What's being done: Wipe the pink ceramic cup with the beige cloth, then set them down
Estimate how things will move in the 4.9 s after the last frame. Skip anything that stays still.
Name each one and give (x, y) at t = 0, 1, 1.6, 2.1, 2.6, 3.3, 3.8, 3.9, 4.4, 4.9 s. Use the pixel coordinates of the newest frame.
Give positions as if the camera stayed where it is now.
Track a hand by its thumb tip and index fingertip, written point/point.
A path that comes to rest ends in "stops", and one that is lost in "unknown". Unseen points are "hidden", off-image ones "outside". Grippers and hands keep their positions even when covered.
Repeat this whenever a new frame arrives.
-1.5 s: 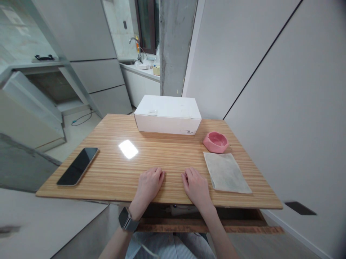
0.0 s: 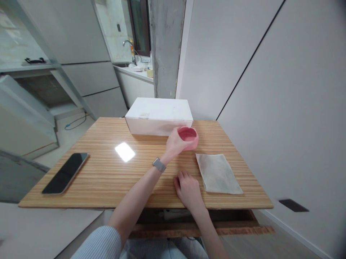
pink ceramic cup: (188, 137) (128, 142) stops
beige cloth: (217, 173) (216, 172) (189, 172) (123, 176) (113, 177) stops
left hand: (195, 141)/(183, 128) (134, 142)/(120, 134) (183, 169)/(180, 157) (119, 175)/(122, 168) (142, 172)/(139, 177) (159, 182)/(157, 187) stops
right hand: (177, 177)/(178, 181) (205, 188)/(206, 178) (189, 187)/(186, 181) (189, 190)/(185, 183) (180, 182)/(180, 183) (176, 180)/(177, 185) stops

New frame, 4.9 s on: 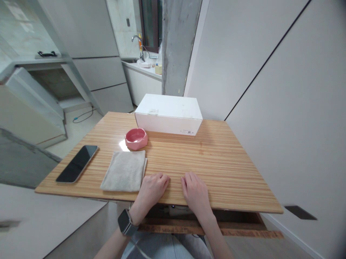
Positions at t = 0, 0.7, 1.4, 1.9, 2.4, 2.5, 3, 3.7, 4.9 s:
pink ceramic cup: (136, 139) (136, 139) (137, 138) (167, 139) (172, 141) (172, 141) (172, 141) (172, 141) (184, 155)
beige cloth: (125, 170) (125, 170) (125, 170) (125, 170) (125, 170) (125, 170) (138, 179) (192, 174) (198, 152)
left hand: (167, 179)/(165, 184) (167, 179)/(165, 184) (146, 138)/(136, 129) (174, 139)/(167, 128) (177, 151)/(169, 132) (165, 157)/(161, 143) (141, 211)/(150, 184) (199, 196)/(195, 183) (189, 172)/(191, 142)
right hand: (183, 178)/(184, 184) (183, 179)/(184, 184) (184, 179)/(185, 185) (184, 180)/(185, 185) (185, 179)/(185, 185) (184, 179)/(185, 185) (184, 179)/(186, 185) (197, 172)/(191, 171) (197, 151)/(194, 147)

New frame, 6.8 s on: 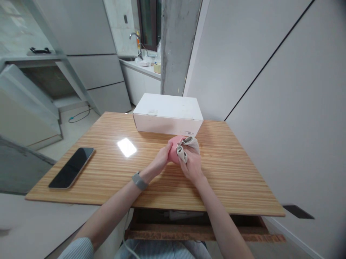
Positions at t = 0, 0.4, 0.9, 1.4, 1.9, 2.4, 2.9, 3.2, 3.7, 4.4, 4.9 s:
pink ceramic cup: (176, 149) (167, 150) (176, 143) (172, 151) (169, 153) (174, 151) (166, 154) (168, 154) (173, 151) (177, 148) (171, 155)
beige cloth: (187, 147) (177, 153) (187, 145) (183, 152) (179, 156) (184, 154) (175, 157) (179, 157) (184, 154) (188, 154) (183, 157)
left hand: (173, 141)/(181, 142) (166, 136)/(175, 144) (175, 143)/(179, 137) (171, 141)/(176, 142) (167, 140)/(176, 146) (170, 144)/(179, 147) (167, 141)/(175, 147) (171, 143)/(177, 147) (171, 143)/(179, 145) (174, 147)/(180, 143) (173, 143)/(178, 146)
right hand: (179, 155)/(174, 151) (168, 164)/(164, 153) (177, 155)/(173, 145) (173, 162)/(169, 153) (169, 167)/(166, 156) (175, 164)/(172, 156) (168, 168)/(165, 160) (171, 167)/(168, 159) (176, 163)/(172, 157) (180, 162)/(176, 154) (175, 167)/(171, 157)

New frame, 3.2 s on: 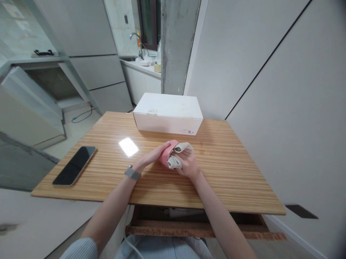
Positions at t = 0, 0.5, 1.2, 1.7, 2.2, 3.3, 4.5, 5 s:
pink ceramic cup: (168, 153) (173, 149) (177, 147) (171, 153) (174, 151) (170, 151) stops
beige cloth: (179, 155) (183, 152) (188, 152) (183, 155) (185, 157) (180, 155) stops
right hand: (171, 164)/(168, 157) (175, 161)/(172, 155) (180, 160)/(175, 152) (175, 165)/(170, 155) (177, 166)/(173, 155) (173, 165)/(170, 155) (176, 165)/(171, 155) (173, 166)/(170, 155)

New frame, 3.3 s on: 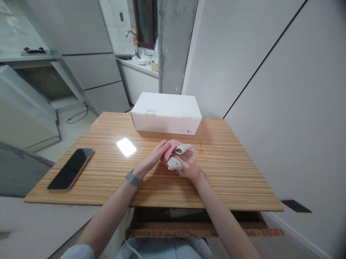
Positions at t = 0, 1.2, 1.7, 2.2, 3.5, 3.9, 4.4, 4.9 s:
pink ceramic cup: (170, 152) (173, 150) (171, 152) (169, 154) (177, 149) (176, 148) (167, 142) (175, 155)
beige cloth: (180, 155) (183, 156) (181, 157) (179, 158) (183, 159) (184, 155) (190, 144) (186, 140)
left hand: (171, 142)/(173, 147) (169, 141)/(173, 147) (172, 144)/(177, 145) (171, 142)/(174, 147) (173, 148)/(175, 147) (176, 147)/(177, 142) (164, 138)/(165, 135) (168, 141)/(174, 145)
right hand: (172, 165)/(170, 156) (176, 166)/(171, 155) (173, 167)/(170, 156) (171, 169)/(168, 156) (176, 170)/(172, 157) (176, 165)/(172, 155) (198, 141)/(194, 139) (188, 140)/(182, 140)

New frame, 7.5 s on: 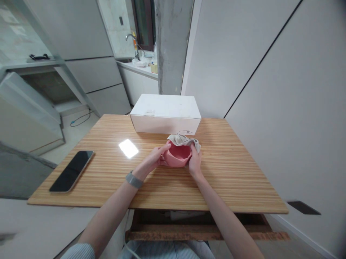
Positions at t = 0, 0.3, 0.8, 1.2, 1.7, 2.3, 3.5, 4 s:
pink ceramic cup: (177, 154) (173, 144) (177, 154) (176, 148) (175, 147) (177, 153) (171, 146) (176, 149)
beige cloth: (186, 142) (187, 141) (185, 141) (188, 140) (185, 141) (185, 140) (183, 143) (194, 141)
left hand: (170, 145)/(173, 151) (171, 145)/(174, 142) (169, 144)/(174, 146) (170, 144)/(175, 142) (167, 144)/(170, 145) (169, 146)/(172, 150) (172, 148)/(172, 136) (179, 159)/(171, 138)
right hand: (192, 143)/(187, 141) (192, 143)/(188, 140) (190, 143)/(185, 141) (193, 144)/(188, 140) (189, 144)/(185, 140) (191, 144)/(186, 142) (184, 152)/(181, 142) (196, 143)/(191, 137)

